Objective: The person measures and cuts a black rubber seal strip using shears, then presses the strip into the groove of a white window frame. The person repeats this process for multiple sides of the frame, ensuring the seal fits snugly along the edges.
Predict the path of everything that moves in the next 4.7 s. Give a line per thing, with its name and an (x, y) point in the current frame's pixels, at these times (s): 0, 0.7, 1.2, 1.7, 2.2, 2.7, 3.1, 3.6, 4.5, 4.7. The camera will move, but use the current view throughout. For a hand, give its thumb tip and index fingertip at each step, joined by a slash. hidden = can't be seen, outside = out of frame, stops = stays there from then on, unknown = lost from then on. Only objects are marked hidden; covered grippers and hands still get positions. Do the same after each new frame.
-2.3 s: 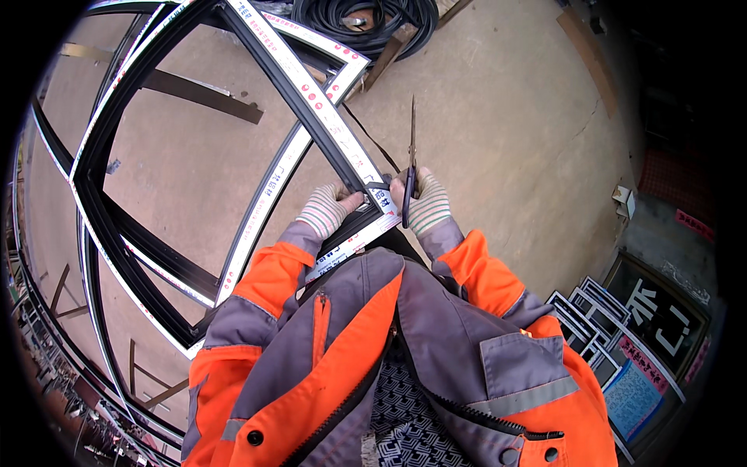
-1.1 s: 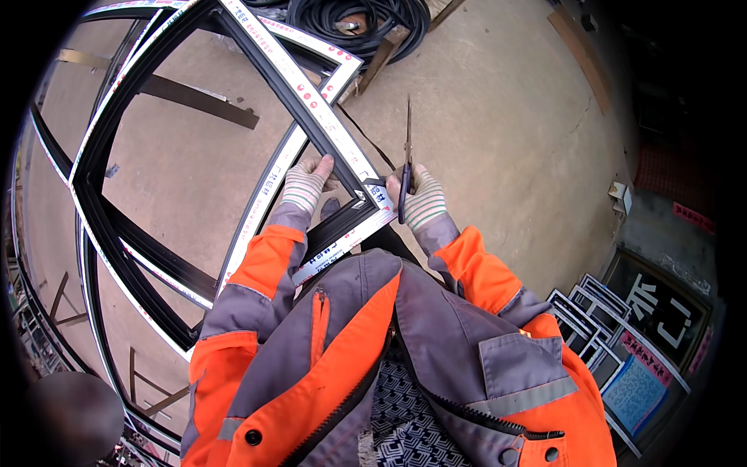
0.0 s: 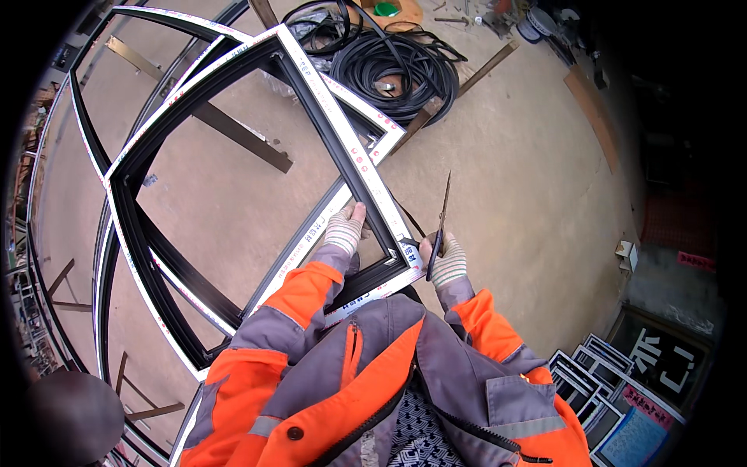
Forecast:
metal shears with dark handles: (440, 231) (442, 234) (449, 243) (498, 204) (562, 174) (623, 177) (619, 129) (624, 113) (640, 154) (628, 144)
small white window frame: (251, 198) (247, 194) (260, 192) (247, 201) (214, 197) stops
thin black rubber strip: (410, 219) (414, 225) (418, 225) (432, 187) (499, 202) (534, 136) (512, 67) (535, 25) (536, 5) outside
left hand: (362, 205)/(367, 219) (334, 162)/(325, 162) (318, 116)/(322, 126) (314, 146)/(311, 148) (461, 200)/(463, 192) (406, 80)/(400, 76) (315, 0)/(305, 7) outside outside unknown
right hand: (422, 242)/(426, 242) (428, 243)/(433, 243) (428, 250)/(432, 250) (479, 215)/(475, 223) (558, 192)/(542, 196) (616, 178)/(611, 176) (614, 130)/(610, 128) (623, 109)/(619, 106) (637, 150)/(634, 150) (628, 139)/(625, 139)

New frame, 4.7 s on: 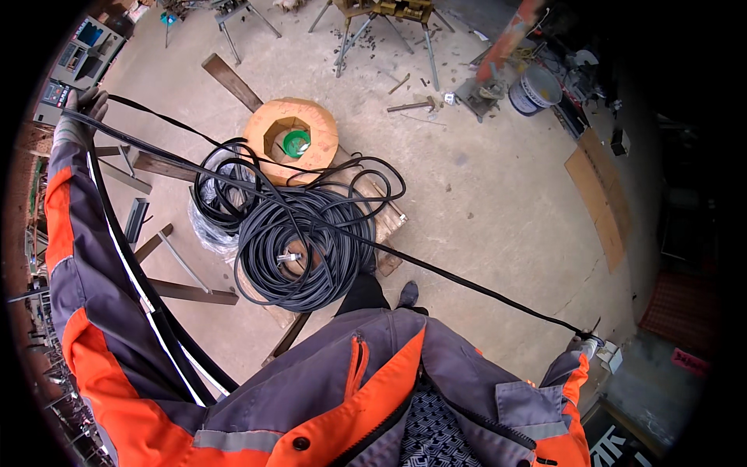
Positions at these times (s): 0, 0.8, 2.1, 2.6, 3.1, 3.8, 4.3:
metal shears with dark handles: (591, 335) (411, 138) (614, 271) (563, 217) (488, 136) (310, 57) (303, 113)
thin black rubber strip: (344, 231) (408, 156) (346, 109) (353, 117) (349, 152) (297, 94) (305, 152)
left hand: (74, 89)/(94, 87) (379, 154)/(371, 144) (110, 48)/(114, 51) (139, 9)/(144, 14) (223, 92)/(226, 92) (233, 84)/(232, 79) (332, 299)/(337, 301)
right hand: (596, 326)/(590, 327) (387, 149)/(385, 156) (606, 263)/(602, 274) (549, 219)/(549, 226) (467, 144)/(470, 150) (284, 77)/(294, 79) (292, 125)/(298, 123)

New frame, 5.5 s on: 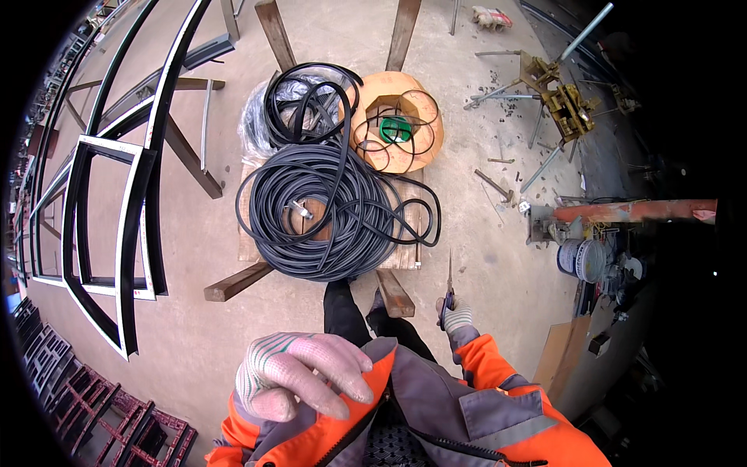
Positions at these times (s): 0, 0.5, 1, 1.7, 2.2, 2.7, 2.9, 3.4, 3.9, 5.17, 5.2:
metal shears with dark handles: (449, 294) (465, 306) (436, 307) (362, 307) (315, 255) (260, 221) (256, 226) (262, 210) (270, 214) (299, 132) (299, 134)
wide black rubber strip: hidden hidden hidden hidden (344, 159) (344, 159) (344, 159) (287, 207) (277, 204) (329, 133) (331, 137)
left hand: (282, 406)/(340, 404) outside outside (211, 385)/(213, 376) (203, 286)/(205, 284) (215, 278)/(218, 278) (215, 279)/(217, 279) (216, 280)/(219, 281) (216, 283)/(221, 286) stops
right hand: (438, 297)/(441, 303) (453, 310)/(455, 315) (421, 305)/(425, 309) (348, 311)/(356, 314) (311, 266)/(319, 265) (260, 231)/(268, 228) (257, 236)/(264, 233) (253, 224)/(256, 227) (259, 228)/(263, 232) (285, 136)/(286, 141) (285, 144)/(286, 148)

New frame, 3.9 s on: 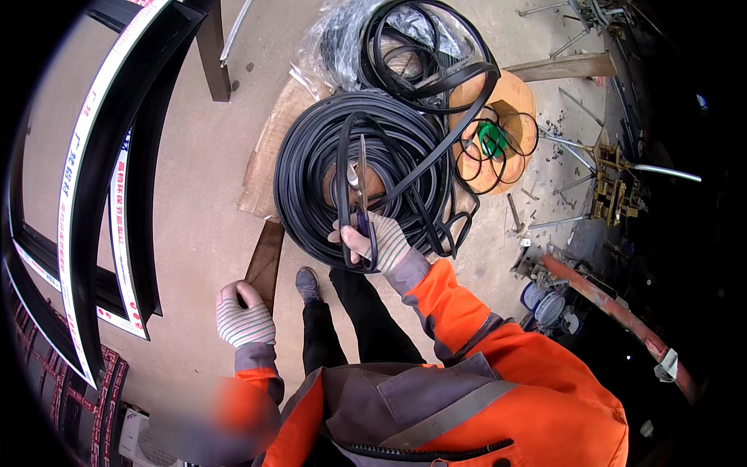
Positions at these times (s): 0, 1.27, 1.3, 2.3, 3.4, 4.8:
metal shears with dark handles: (363, 210) (462, 121) (466, 128) (244, 423) (290, 412) (198, 403)
wide black rubber strip: (343, 169) (441, 108) (444, 117) (229, 333) outside hidden
left hand: (240, 285)/(244, 287) (237, 287)/(241, 288) (237, 287)/(241, 288) (215, 406)/(217, 371) unknown
right hand: (344, 230)/(338, 227) (441, 112)/(432, 115) (441, 127)/(432, 129) (229, 445)/(244, 426) (272, 430)/(256, 408) (196, 392)/(199, 396)

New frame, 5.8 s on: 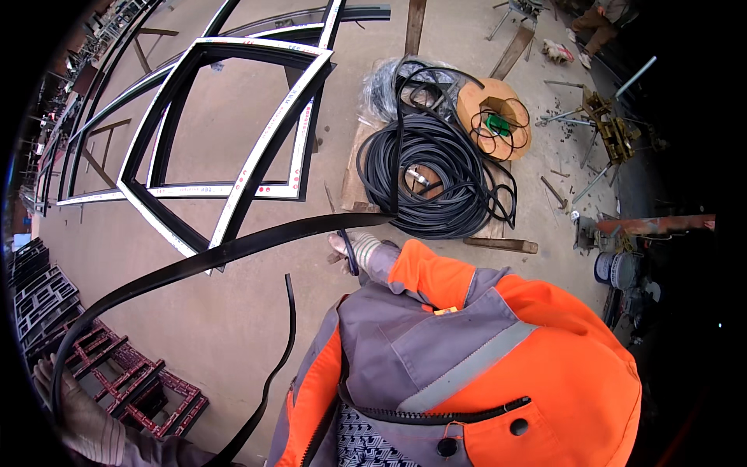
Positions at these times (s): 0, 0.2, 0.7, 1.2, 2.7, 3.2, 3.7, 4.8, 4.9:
metal shears with dark handles: (348, 246) (380, 256) (445, 212) (430, 164) (246, 161) (340, 61) (420, 33) (325, 38) (311, 52)
wide black rubber strip: (198, 263) (170, 274) (120, 274) (133, 266) (210, 238) (240, 214) (242, 207) (181, 206) (170, 209)
right hand: (327, 237)/(329, 248) (360, 253)/(362, 255) (442, 221)/(447, 212) (442, 170)/(448, 161) (239, 188)/(253, 168) (319, 91)/(340, 78) (395, 46)/(419, 46) (325, 47)/(335, 38) (311, 62)/(323, 52)

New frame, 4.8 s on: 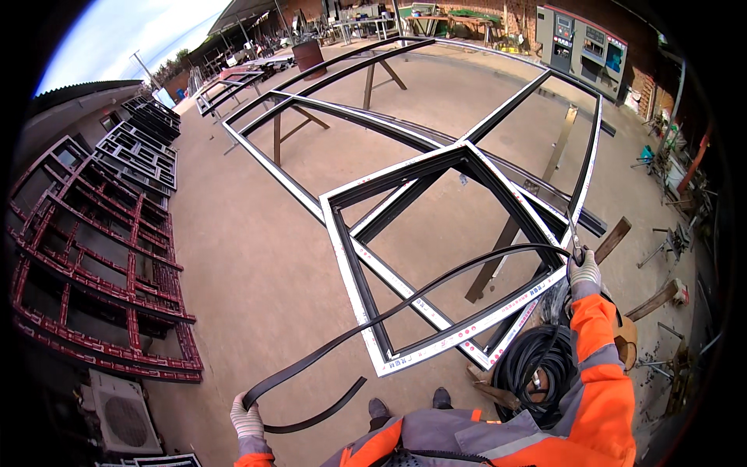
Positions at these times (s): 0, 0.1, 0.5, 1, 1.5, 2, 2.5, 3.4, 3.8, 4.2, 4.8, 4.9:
metal shears with dark handles: (577, 250) (563, 257) (506, 299) (463, 284) (356, 255) (361, 243) (446, 228) (449, 266) (453, 277) (426, 283) (387, 260) (387, 261)
wide black rubber strip: (403, 304) (387, 294) (359, 276) (351, 250) (385, 253) (382, 243) (370, 208) (449, 204) (458, 208) (418, 240) (415, 247) (410, 248)
left hand: (254, 401)/(251, 394) (249, 388)/(246, 382) (243, 334)/(241, 328) (256, 283)/(254, 279) (305, 259)/(305, 251) (326, 243)/(329, 233) (301, 215)/(306, 204) (320, 197)/(323, 207) (348, 186)/(351, 200) (371, 203)/(372, 217) (384, 230)/(386, 248) (385, 232)/(387, 250)
right hand: (573, 259)/(582, 256) (559, 265)/(570, 262) (502, 304)/(511, 306) (457, 289)/(466, 287) (349, 264)/(363, 255) (351, 252)/(368, 243) (428, 225)/(439, 229) (437, 259)/(443, 268) (437, 270)/(442, 282) (414, 275)/(416, 284) (367, 252)/(377, 261) (367, 255)/(377, 263)

